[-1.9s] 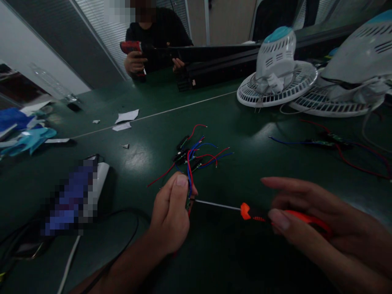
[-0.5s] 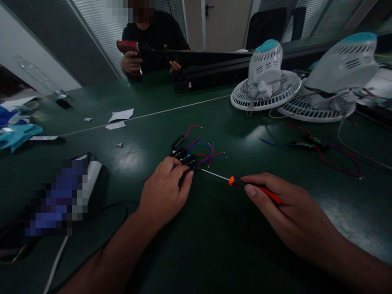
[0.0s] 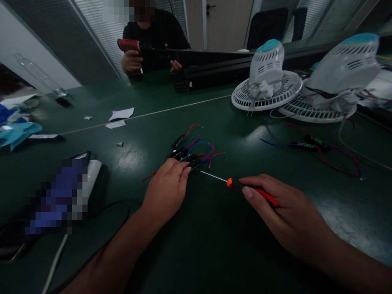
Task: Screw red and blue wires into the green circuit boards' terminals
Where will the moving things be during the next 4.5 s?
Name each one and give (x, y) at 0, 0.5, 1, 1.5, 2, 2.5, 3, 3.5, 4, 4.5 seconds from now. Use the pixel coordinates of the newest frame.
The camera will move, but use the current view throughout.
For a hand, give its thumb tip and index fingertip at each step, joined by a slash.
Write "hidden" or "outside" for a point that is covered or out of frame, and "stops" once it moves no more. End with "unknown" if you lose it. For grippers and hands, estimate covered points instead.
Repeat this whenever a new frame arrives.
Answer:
orange and black screwdriver: (238, 185) (241, 184) (294, 143) (315, 136) (290, 134) (246, 172) (263, 210) (256, 217) (256, 215) (260, 215)
green circuit board with red and blue wires: (303, 145) (303, 145) (303, 146) (304, 146) (275, 146) (186, 190) (185, 183) (192, 188) (195, 189) (198, 191)
left hand: (187, 168)/(190, 165) (189, 169)/(187, 166) (188, 173)/(188, 172) (218, 211)/(219, 203) (214, 195)/(217, 204) (190, 169)/(199, 187) (181, 167)/(196, 186) (191, 169)/(199, 187) (199, 171)/(202, 188) (201, 173)/(203, 190)
right hand: (246, 190)/(236, 186) (249, 188)/(239, 184) (297, 145)/(275, 151) (305, 141)/(300, 135) (272, 147)/(269, 142) (233, 174)/(231, 175) (246, 206)/(233, 193) (267, 224)/(243, 211) (260, 221)/(236, 211) (258, 204)/(240, 207)

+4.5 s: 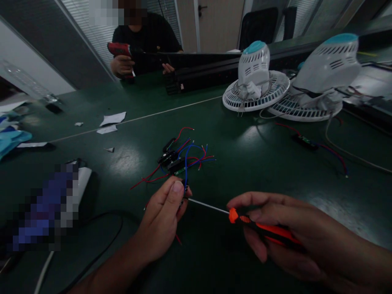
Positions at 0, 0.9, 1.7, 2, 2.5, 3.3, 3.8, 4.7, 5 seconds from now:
orange and black screwdriver: (244, 219) (246, 223) (245, 205) (245, 209) (246, 210) (250, 214) stops
green circuit board with red and blue wires: (183, 197) (189, 201) (185, 202) (185, 203) (186, 204) stops
left hand: (185, 178)/(191, 194) (190, 183)/(194, 206) (192, 177)/(189, 193) (188, 180)/(189, 195) (192, 179)/(191, 199) (190, 181)/(194, 202) stops
right hand: (242, 208)/(226, 210) (237, 219)/(235, 238) (263, 191)/(248, 193) (257, 184)/(238, 187) (255, 200)/(243, 193) (271, 201)/(245, 191) (263, 209)/(251, 195) (270, 207)/(247, 195) (265, 212)/(251, 191)

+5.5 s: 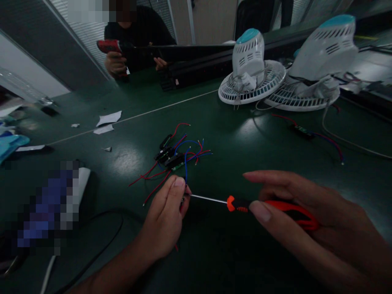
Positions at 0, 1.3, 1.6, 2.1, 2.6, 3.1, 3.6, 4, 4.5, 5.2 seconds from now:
right hand: (255, 204)/(243, 181) (254, 217)/(248, 184) (267, 202)/(243, 182) (258, 204)/(246, 177) (257, 210)/(250, 180) (268, 202)/(246, 185) (258, 206)/(249, 176) (260, 214)/(254, 182) (265, 199)/(246, 180) (259, 213)/(252, 181)

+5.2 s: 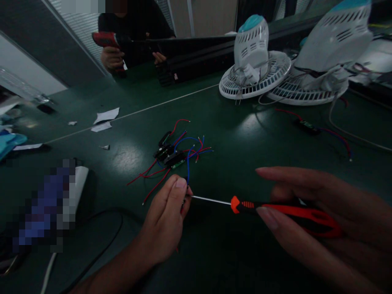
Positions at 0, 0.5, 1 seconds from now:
right hand: (264, 214)/(256, 179) (283, 205)/(251, 185) (266, 213)/(254, 179)

